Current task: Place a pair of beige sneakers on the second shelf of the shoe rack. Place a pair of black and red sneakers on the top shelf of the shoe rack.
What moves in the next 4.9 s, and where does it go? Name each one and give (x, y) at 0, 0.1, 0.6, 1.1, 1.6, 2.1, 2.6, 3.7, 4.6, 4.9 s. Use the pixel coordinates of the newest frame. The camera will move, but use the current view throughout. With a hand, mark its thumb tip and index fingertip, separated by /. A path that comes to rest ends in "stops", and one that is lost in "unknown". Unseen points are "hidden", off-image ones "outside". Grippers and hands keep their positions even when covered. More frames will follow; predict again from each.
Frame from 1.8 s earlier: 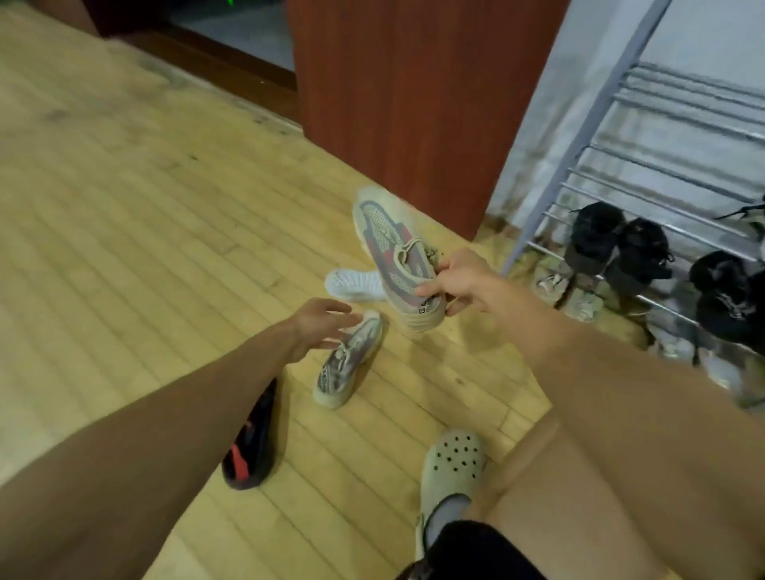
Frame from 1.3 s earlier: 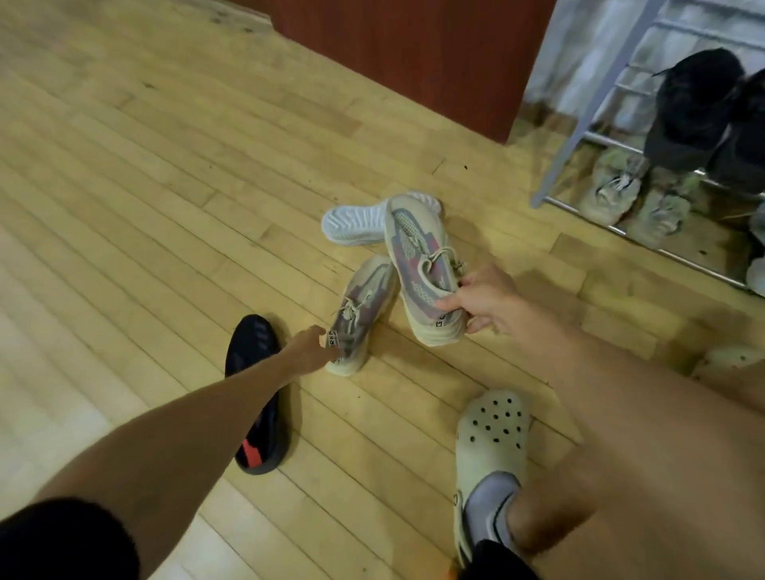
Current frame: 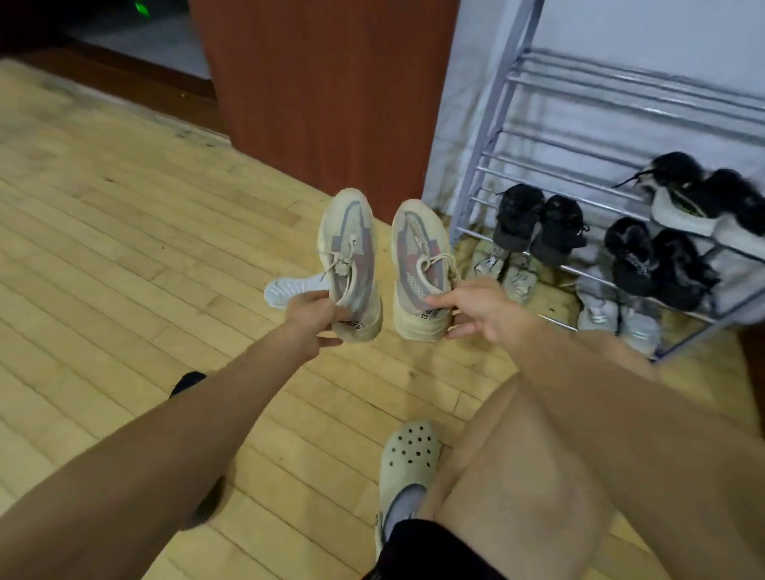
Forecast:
beige sneaker: (422, 270) (455, 257) (605, 203) (600, 167) (595, 175) stops
beige sneaker: (349, 263) (386, 243) (524, 199) (545, 161) stops
black and red sneaker: (206, 500) (206, 500) (206, 500) (206, 500) (206, 500) (206, 500) (189, 446) (268, 352) (760, 317) (761, 409)
left hand: (352, 316)/(347, 298) (385, 290)/(373, 270) (529, 203)/(514, 194) (558, 156)/(546, 148) (550, 159)/(544, 160) (380, 266)/(385, 265) (171, 489)/(153, 498) (271, 387)/(275, 388) outside outside
right hand: (421, 303)/(434, 298) (455, 289)/(470, 286) (607, 216)/(616, 225) (603, 170)/(611, 181) (602, 189)/(599, 195) (411, 261)/(418, 247) (266, 417)/(272, 401) (323, 352)/(330, 345) outside outside

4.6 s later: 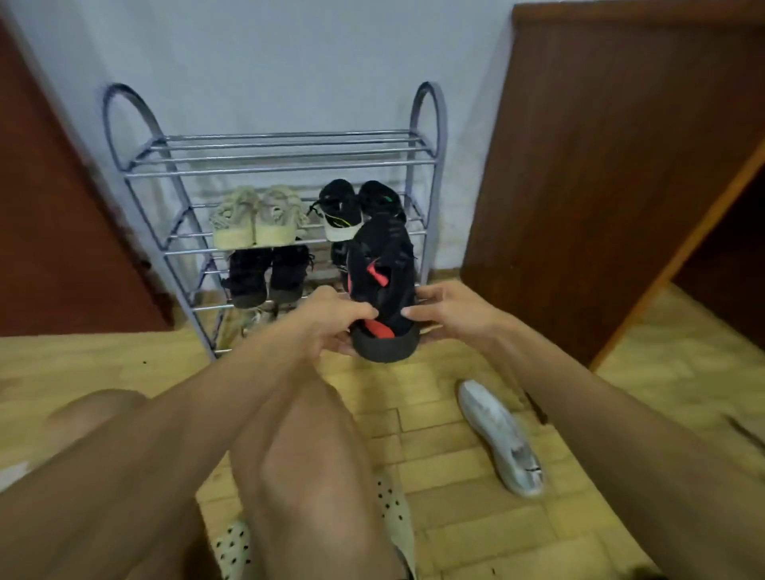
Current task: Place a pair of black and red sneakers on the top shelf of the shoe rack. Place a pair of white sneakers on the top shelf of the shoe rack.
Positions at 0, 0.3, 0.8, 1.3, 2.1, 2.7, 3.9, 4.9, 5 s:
black and red sneaker: (382, 287) (446, 340) (504, 461) (506, 479) (424, 386) (307, 222) (338, 136) hidden hidden
black and red sneaker: hidden outside outside outside (506, 449) (374, 237) (384, 126) hidden hidden
white sneaker: (501, 437) (501, 437) (501, 437) (501, 437) (501, 437) (501, 437) (501, 437) (493, 422) (493, 425)
left hand: (379, 315)/(375, 316) (445, 376)/(442, 368) (477, 491)/(478, 480) (480, 509)/(479, 495) (411, 428)/(412, 415) (294, 264)/(293, 256) (341, 123)/(326, 139) (439, 395)/(435, 391) (431, 399)/(428, 393)
right hand: (402, 313)/(390, 306) (483, 353)/(476, 359) outside outside (508, 541)/(502, 503) (396, 309)/(396, 285) (410, 140)/(414, 141) (506, 453)/(532, 453) (507, 466)/(525, 464)

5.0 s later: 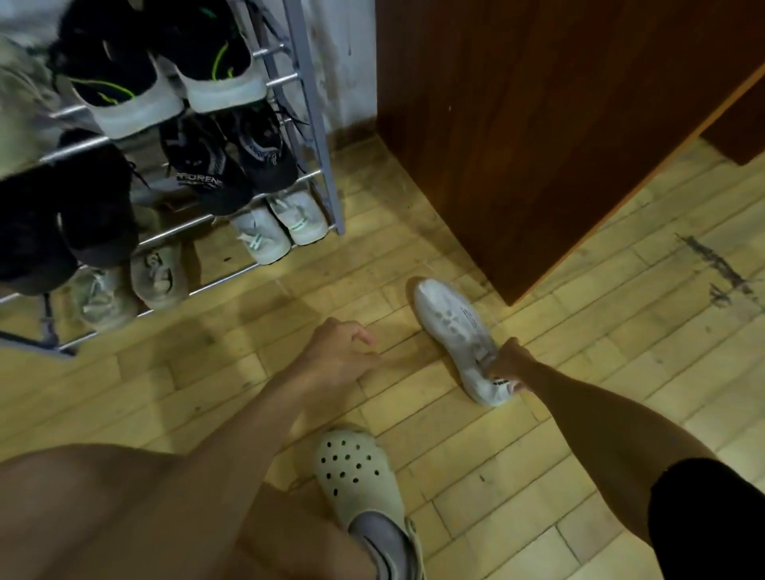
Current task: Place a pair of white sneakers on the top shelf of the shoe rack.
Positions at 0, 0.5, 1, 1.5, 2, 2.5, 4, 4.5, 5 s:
white sneaker: (463, 341) (365, 264) (72, 150) (0, 315) (126, 381) (175, 381) (217, 386) (101, 310) outside
white sneaker: hidden outside outside outside outside outside (73, 537) outside hidden
left hand: (382, 355)/(377, 343) (360, 352)/(333, 324) outside outside outside outside (89, 575)/(105, 571) outside unknown
right hand: (483, 376)/(500, 362) (414, 355)/(408, 320) outside outside outside (52, 476)/(61, 459) (111, 503)/(132, 472) outside unknown

